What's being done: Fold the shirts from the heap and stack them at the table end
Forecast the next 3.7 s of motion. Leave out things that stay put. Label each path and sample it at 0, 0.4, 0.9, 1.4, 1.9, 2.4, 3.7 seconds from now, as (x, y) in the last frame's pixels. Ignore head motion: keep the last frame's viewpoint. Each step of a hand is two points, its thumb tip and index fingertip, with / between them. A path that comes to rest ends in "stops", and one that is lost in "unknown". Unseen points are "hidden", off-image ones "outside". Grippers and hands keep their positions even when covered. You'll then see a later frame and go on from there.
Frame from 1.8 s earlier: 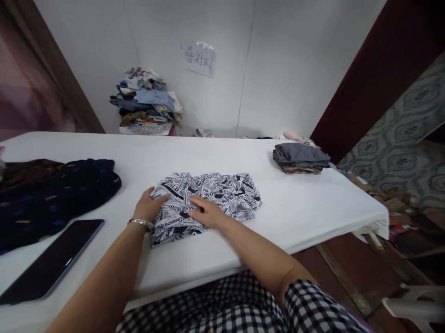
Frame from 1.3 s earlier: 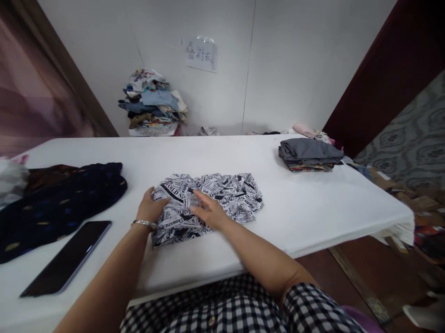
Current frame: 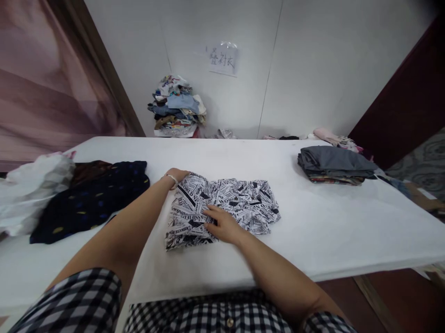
black-and-white printed shirt: (221, 209) (222, 209) (221, 209) (220, 207) (221, 208) (223, 208) (239, 210)
left hand: (193, 168)/(189, 171) (210, 181)/(207, 181) (186, 171)/(182, 172) (184, 203)/(176, 195) (180, 186)/(178, 187) (188, 174)/(185, 174) (226, 194)/(221, 187)
right hand: (204, 226)/(201, 211) (204, 228)/(200, 213) (204, 228)/(199, 214) (206, 216)/(204, 204) (197, 232)/(193, 218) (204, 231)/(194, 234) (243, 202)/(240, 194)

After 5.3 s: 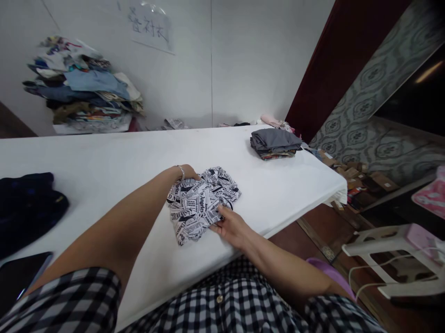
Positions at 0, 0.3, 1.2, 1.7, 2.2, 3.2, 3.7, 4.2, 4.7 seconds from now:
black-and-white printed shirt: (202, 203) (191, 187) (187, 218) (188, 219) (186, 217) (185, 217) (187, 218) (186, 193) (186, 192)
left hand: (201, 180)/(196, 177) (188, 158)/(184, 162) (153, 226)/(151, 227) (158, 228)/(154, 224) (183, 225)/(178, 206) (177, 245)/(186, 220) (163, 215)/(155, 208) (162, 190)/(147, 183) (179, 196)/(182, 196)
right hand: (216, 206)/(214, 206) (210, 192)/(209, 181) (222, 213)/(222, 197) (219, 218)/(214, 207) (187, 228)/(183, 205) (198, 218)/(196, 191) (209, 201)/(208, 184) (205, 176)/(210, 165) (212, 206)/(211, 207)

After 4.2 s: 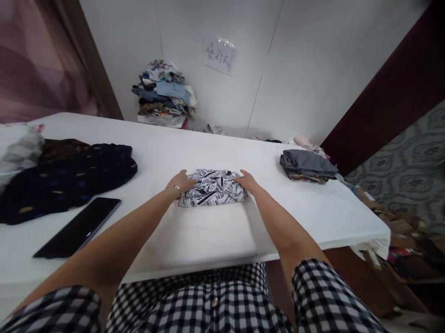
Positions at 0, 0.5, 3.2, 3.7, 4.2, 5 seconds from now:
black-and-white printed shirt: (212, 188) (214, 186) (309, 153) (306, 157) stops
left hand: (198, 179)/(188, 170) (210, 187)/(212, 188) unknown
right hand: (234, 177)/(239, 169) (235, 204)/(234, 205) (315, 156)/(318, 156) (280, 171)/(279, 169) (212, 197)/(207, 192) (215, 196)/(211, 194)

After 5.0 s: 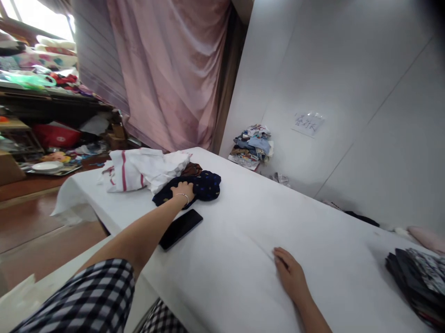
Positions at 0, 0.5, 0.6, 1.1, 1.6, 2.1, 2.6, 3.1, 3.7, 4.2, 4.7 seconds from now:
navy shirt with colored dots: (191, 188) (219, 178) (250, 200) (291, 237) (312, 241) (295, 250) (327, 254) (332, 206) (279, 210) (274, 209) (291, 223)
left hand: (195, 194)/(193, 188) (251, 166)/(249, 166) (286, 220)/(289, 207) (268, 246)/(272, 229) (258, 213)/(255, 211) (256, 258)/(258, 236) (241, 206)/(244, 200) (273, 140)/(268, 130) (258, 221)/(257, 217) (269, 227)/(266, 229) (334, 297)/(327, 296)
right hand: (277, 259)/(272, 253) (280, 255)/(278, 245) (293, 252)/(295, 238) (327, 254)/(318, 247) (365, 269)/(368, 258) (342, 259)/(358, 254) (389, 268)/(421, 264) outside (350, 262)/(353, 255) (301, 247)/(303, 233) (306, 262)/(303, 253)

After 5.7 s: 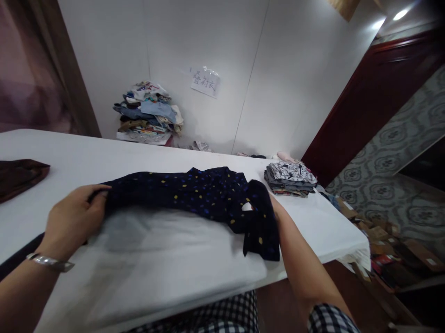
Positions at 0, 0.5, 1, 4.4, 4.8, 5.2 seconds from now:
navy shirt with colored dots: (191, 194) (167, 201) (187, 199) (195, 208) (199, 207) (192, 207)
right hand: (251, 191)/(249, 192) (243, 181)/(246, 178) (270, 192)/(271, 188) (264, 204)/(266, 203) (269, 199)/(269, 198) (264, 199)/(266, 197)

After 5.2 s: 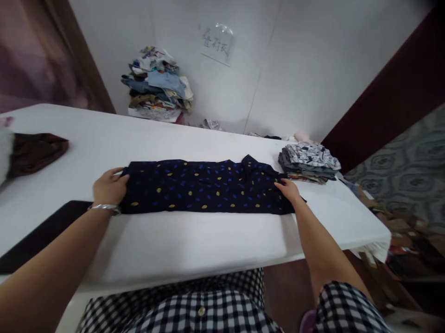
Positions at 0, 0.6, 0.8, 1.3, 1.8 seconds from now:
left hand: (130, 176)/(123, 171) (140, 173)/(130, 168) (157, 174)/(152, 167) (188, 193)/(190, 184) (188, 194)/(191, 185)
right hand: (276, 183)/(278, 181) (279, 179)/(278, 179) (271, 173)/(274, 172) (271, 162)/(268, 164) (277, 157)/(274, 159)

